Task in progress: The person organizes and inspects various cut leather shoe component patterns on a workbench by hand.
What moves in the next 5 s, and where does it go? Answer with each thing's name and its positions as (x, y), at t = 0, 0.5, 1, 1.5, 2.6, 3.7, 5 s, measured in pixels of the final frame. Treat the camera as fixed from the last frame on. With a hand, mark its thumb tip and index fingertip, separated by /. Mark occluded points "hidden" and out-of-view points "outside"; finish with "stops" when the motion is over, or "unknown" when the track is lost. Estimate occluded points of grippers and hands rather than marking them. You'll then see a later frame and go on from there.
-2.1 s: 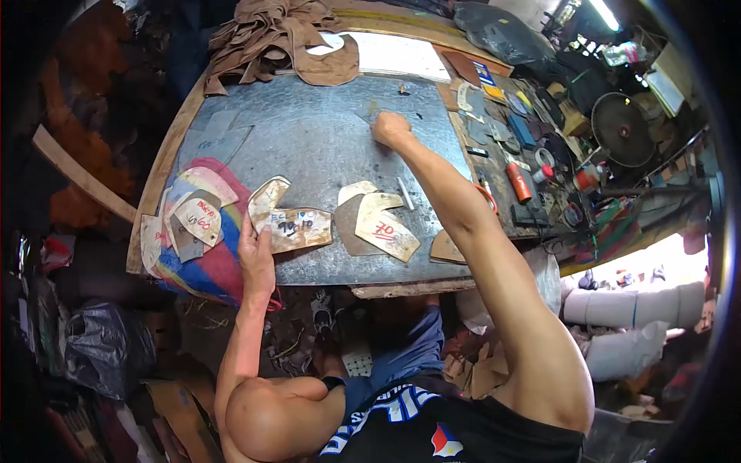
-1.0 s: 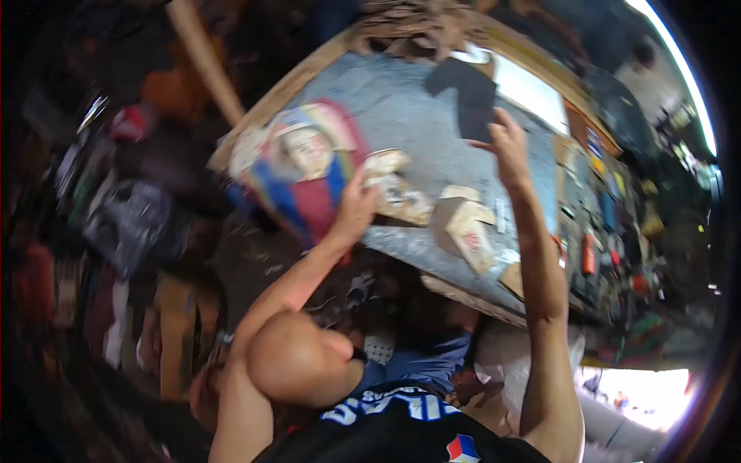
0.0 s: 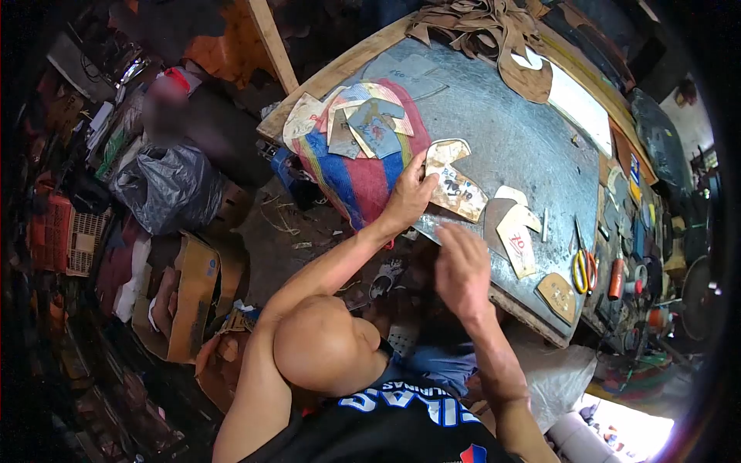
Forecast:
stained brown cardboard pattern marked 90-10: (454, 188) (454, 187) (471, 143) (472, 149) stops
left hand: (438, 176)/(438, 153) (438, 174)/(438, 152) (458, 131)/(452, 118) (457, 132)/(444, 123) (445, 160)/(441, 145) (366, 95)/(359, 86) (458, 163)/(466, 118)
right hand: (446, 255)/(440, 228) (459, 262)/(460, 241) (456, 264)/(461, 241) (458, 266)/(466, 243) (516, 259)/(539, 238) (530, 265)/(541, 240) (532, 262)/(547, 239)

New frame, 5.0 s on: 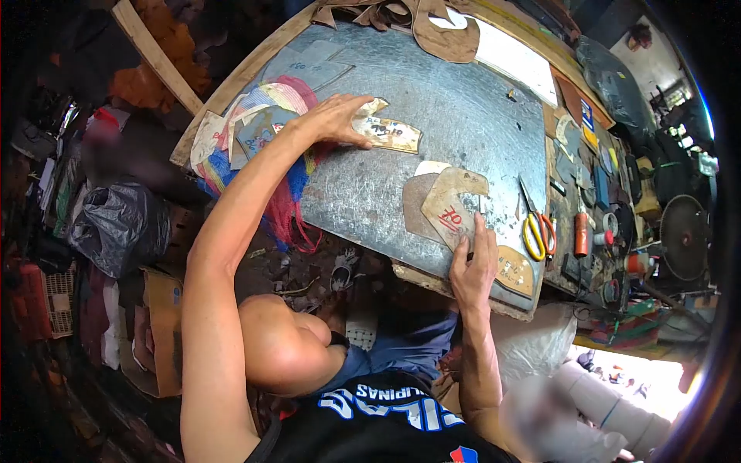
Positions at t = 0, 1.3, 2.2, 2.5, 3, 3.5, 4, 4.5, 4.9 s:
stained brown cardboard pattern marked 90-10: (386, 131) (377, 120) (364, 188) (365, 186) (374, 188) hidden hidden hidden hidden
beige cardboard pattern marked red 70: (449, 208) (446, 214) (446, 214) (449, 213) (453, 216) (374, 185) (370, 182) stops
left hand: (367, 148)/(371, 97) (365, 141)/(353, 93) (339, 177)/(349, 163) (336, 180)/(344, 163) (350, 168)/(359, 153) (350, 172)/(355, 151) (343, 169)/(339, 139) stops
right hand: (467, 241)/(481, 214) (397, 144)/(392, 113) (445, 245)/(471, 216) (448, 246)/(474, 217) (469, 244)/(482, 222) (409, 198)/(408, 184) (405, 224)/(422, 191) (401, 224)/(413, 190) (400, 224)/(410, 190)

